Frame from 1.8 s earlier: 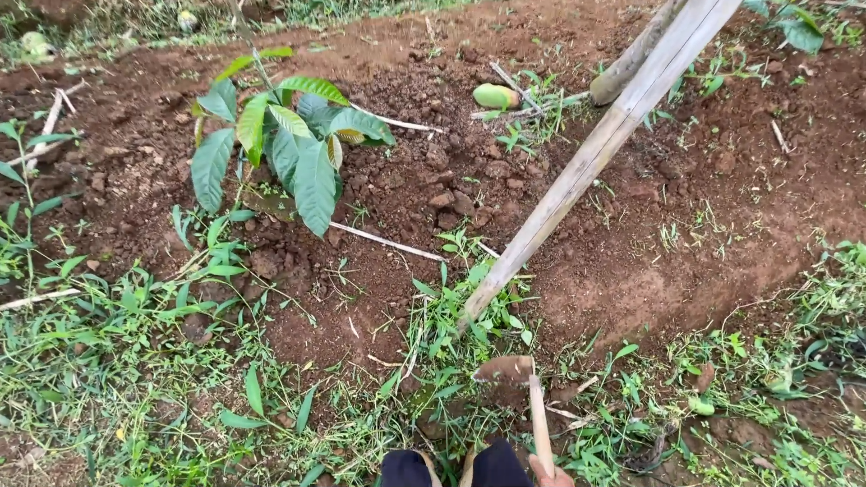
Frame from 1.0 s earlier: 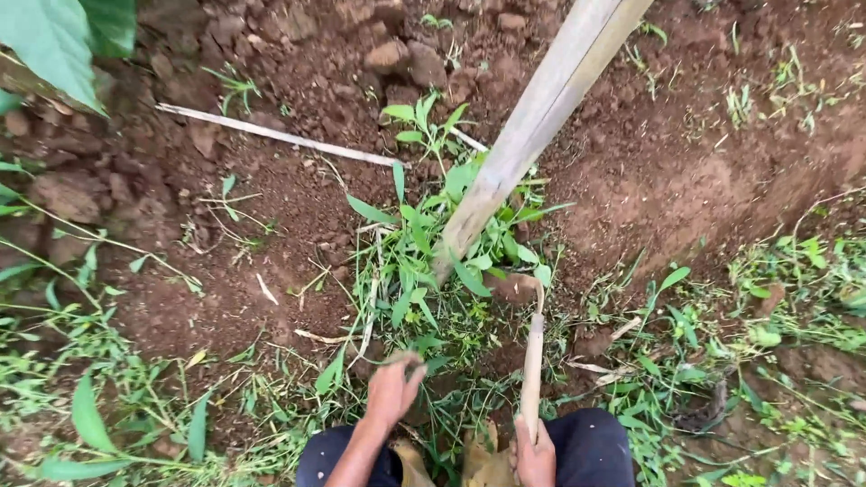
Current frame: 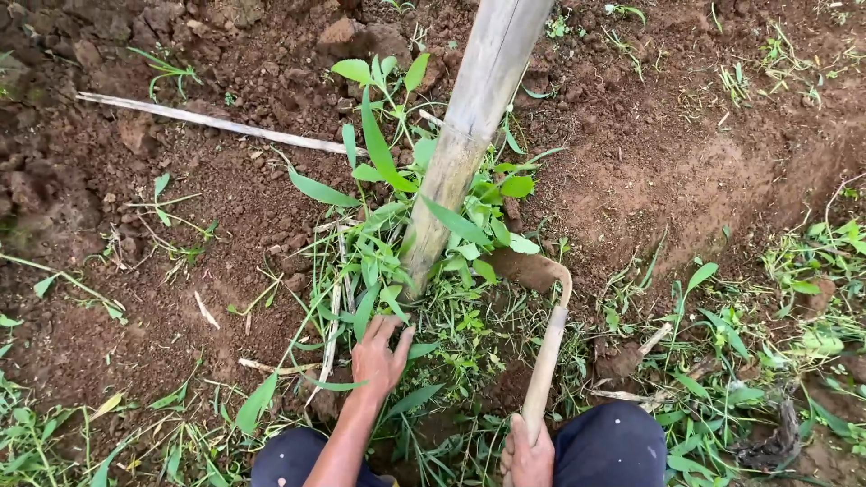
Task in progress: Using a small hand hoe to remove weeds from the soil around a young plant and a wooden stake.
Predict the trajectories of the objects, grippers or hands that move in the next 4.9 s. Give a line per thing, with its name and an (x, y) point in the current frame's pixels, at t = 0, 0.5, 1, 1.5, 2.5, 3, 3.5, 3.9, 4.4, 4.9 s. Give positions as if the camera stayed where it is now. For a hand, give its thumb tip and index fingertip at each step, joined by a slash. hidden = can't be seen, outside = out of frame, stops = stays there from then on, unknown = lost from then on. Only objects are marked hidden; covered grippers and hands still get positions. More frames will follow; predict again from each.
small hand hoe with wooden handle: (553, 334) (605, 234) (552, 296) (547, 232) (526, 329) (532, 298) (586, 355) (563, 313) (558, 315) (544, 306)
bunch of broad-leaved weeds: (484, 216) (484, 216) (471, 279) (479, 287) (486, 288) (495, 300) (515, 316) (512, 331) (508, 345) (499, 344)
left hand: (411, 328)/(404, 319) (422, 330)/(419, 319) (473, 353)/(474, 340) (449, 357)/(453, 335) (467, 356)/(460, 320) (473, 366)/(475, 342) (490, 369)/(486, 339) (489, 384)/(512, 349) (479, 386)/(500, 378) (465, 379)/(486, 369)
right hand: (515, 415)/(512, 426) (544, 310)/(539, 311) (531, 394)/(539, 386) (517, 317)/(534, 297) (509, 411)/(514, 412) (509, 388)/(515, 383) (529, 424)/(544, 432) (531, 394)/(540, 397) (530, 402)/(539, 406) (522, 393)/(524, 388)

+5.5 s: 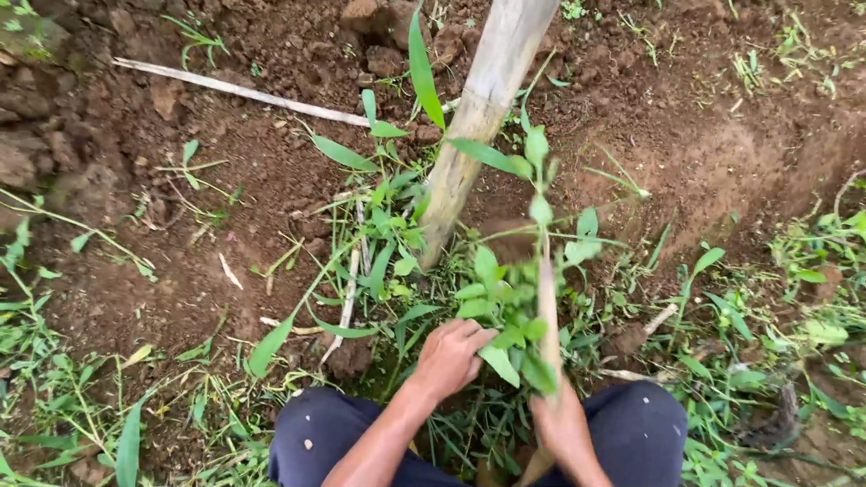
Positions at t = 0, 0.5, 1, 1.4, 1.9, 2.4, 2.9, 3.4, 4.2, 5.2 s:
small hand hoe with wooden handle: (547, 298) (569, 285) (575, 293) (588, 291) (546, 301) (533, 352) (591, 310) (605, 318) (585, 328) (522, 358)
bunch of broad-leaved weeds: (507, 311) (520, 332) (515, 339) (502, 342) (494, 335) (488, 330) (491, 352) (487, 358) (487, 362) (461, 386)
left hand: (470, 347)/(498, 332) (477, 361)/(503, 353) (455, 361)/(488, 354) (438, 363)/(469, 352) (432, 358)/(465, 348) (425, 346)/(450, 319) (432, 344)/(463, 323) (420, 363)/(457, 342) (424, 355)/(460, 343) (400, 369)/(421, 373)
right hand: (537, 400)/(538, 381) (535, 374)/(541, 366) (529, 382)/(539, 376) (536, 377)/(549, 374) (523, 389)/(533, 386) (521, 451)/(535, 446) (542, 389)/(556, 388) (544, 376)/(559, 389) (547, 408)/(561, 410) (508, 460)/(521, 455)

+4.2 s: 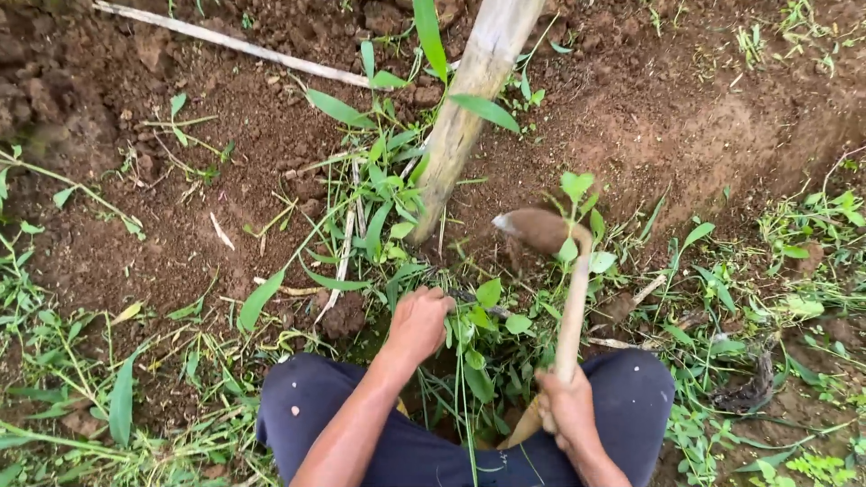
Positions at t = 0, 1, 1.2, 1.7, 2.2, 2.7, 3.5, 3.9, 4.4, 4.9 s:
small hand hoe with wooden handle: (576, 295) (513, 324) (501, 319) (504, 330) (481, 312) (474, 342) (446, 281) (435, 282) (398, 291) (398, 277)
bunch of broad-leaved weeds: (479, 327) (453, 351) (449, 354) (450, 368) (459, 385) (465, 396) (458, 396) (459, 392) (447, 396) (452, 395)
left hand: (417, 320)/(453, 309) (393, 334)/(413, 338) (390, 334)/(409, 344) (395, 352)/(401, 362) (415, 384)/(414, 382) (427, 388)/(424, 393) (422, 379)/(424, 380) (433, 379)/(426, 379) (394, 392)/(402, 395) (412, 391)/(410, 390)
right hand: (537, 372)/(550, 374) (497, 422)/(510, 417) (487, 413)/(498, 399) (497, 411)/(504, 397) (492, 391)/(500, 375) (519, 418)/(522, 406) (478, 371)/(478, 338) (471, 368)/(468, 338) (445, 366)/(446, 337) (442, 358)/(443, 333)

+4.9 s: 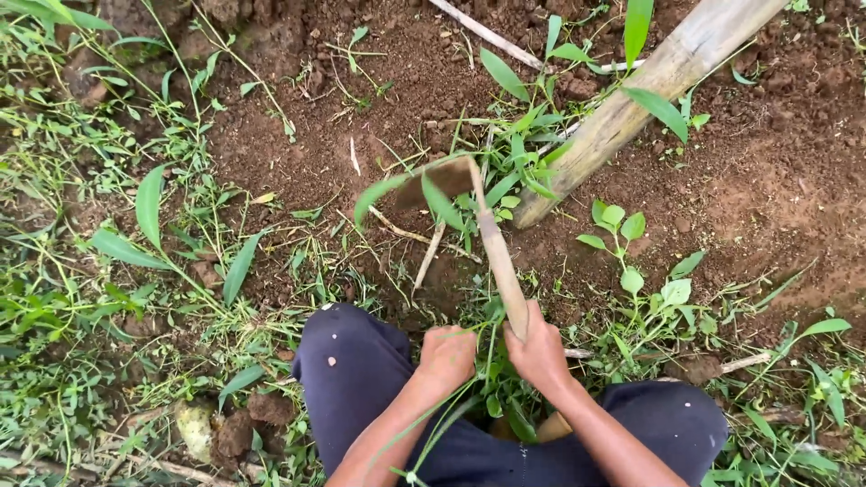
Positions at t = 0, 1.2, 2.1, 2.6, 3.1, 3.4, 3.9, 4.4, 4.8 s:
small hand hoe with wooden handle: (495, 249) (465, 278) (628, 264) (591, 296) (587, 331) (650, 305) (636, 301) (637, 318) (636, 345)
bunch of broad-leaved weeds: (501, 379) (497, 379) (514, 369) (517, 369) (522, 362) (528, 361) (549, 364) (567, 372) (562, 382)
left hand: (464, 359)/(463, 359) (463, 355)/(463, 357) (467, 356)/(468, 362) (468, 354)/(467, 358) (467, 354)/(475, 353) (477, 351)/(491, 346) (497, 347)/(509, 330) (524, 347)/(533, 346) (518, 355)/(524, 360)
right hand: (511, 337)/(519, 316) (507, 368)/(510, 337) (563, 355)/(582, 354) (570, 389)/(588, 384) (595, 409)/(608, 382) (610, 387)/(624, 380) (631, 386)/(639, 371) (640, 400)/(646, 380) (641, 416)/(646, 396)

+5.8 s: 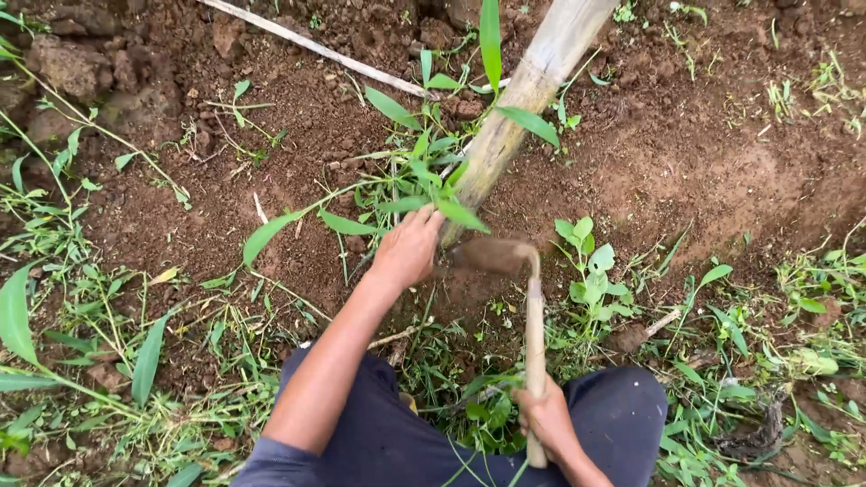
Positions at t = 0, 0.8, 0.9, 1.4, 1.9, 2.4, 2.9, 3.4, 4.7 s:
small hand hoe with wooden handle: (534, 314) (508, 210) (496, 204) (493, 212) (516, 216) (521, 231) (538, 250) (542, 257) (431, 227)
bunch of long-leaved grass weeds with dry stalk: (419, 176) (410, 192) (413, 193) (411, 193) (417, 195) (411, 187) (413, 169) (384, 211) (327, 220)
left hand: (416, 241)/(443, 220) (390, 229)/(383, 225) (391, 230)/(385, 228) (386, 228)/(385, 228) (383, 234)/(381, 235) (386, 222)/(386, 214) (424, 222)/(433, 160) (379, 234)/(384, 237) (359, 222)/(356, 238)
right hand: (515, 389)/(524, 385) (473, 278)/(480, 274) (465, 267)/(472, 263) (495, 270)/(498, 260) (538, 296)/(540, 278) (515, 307)/(522, 294) (495, 318)/(505, 316) (507, 321)/(518, 320) (436, 276)/(427, 298)

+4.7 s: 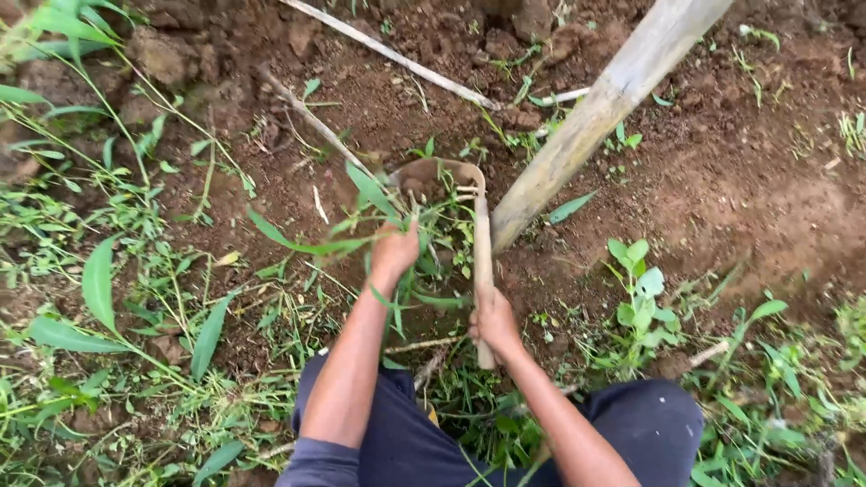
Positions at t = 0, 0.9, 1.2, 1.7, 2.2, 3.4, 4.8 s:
small hand hoe with wooden handle: (482, 233) (478, 242) (473, 225) (535, 158) (480, 273) (503, 286) (492, 339)
bunch of long-leaved grass weeds with dry stalk: (382, 216) (379, 210) (382, 204) (377, 218) (370, 231) stops
left hand: (417, 222)/(408, 237) (409, 224)/(396, 229) (413, 221)/(391, 226) (409, 232)/(396, 238) (403, 237)/(375, 232) (401, 270)/(384, 273) (396, 271)/(380, 263)
right hand: (483, 281)/(471, 302) (477, 290)/(473, 299) (481, 286)/(473, 306) (514, 242)/(498, 250) (479, 324)/(477, 339) (508, 376)/(509, 376) (507, 401)/(502, 404)

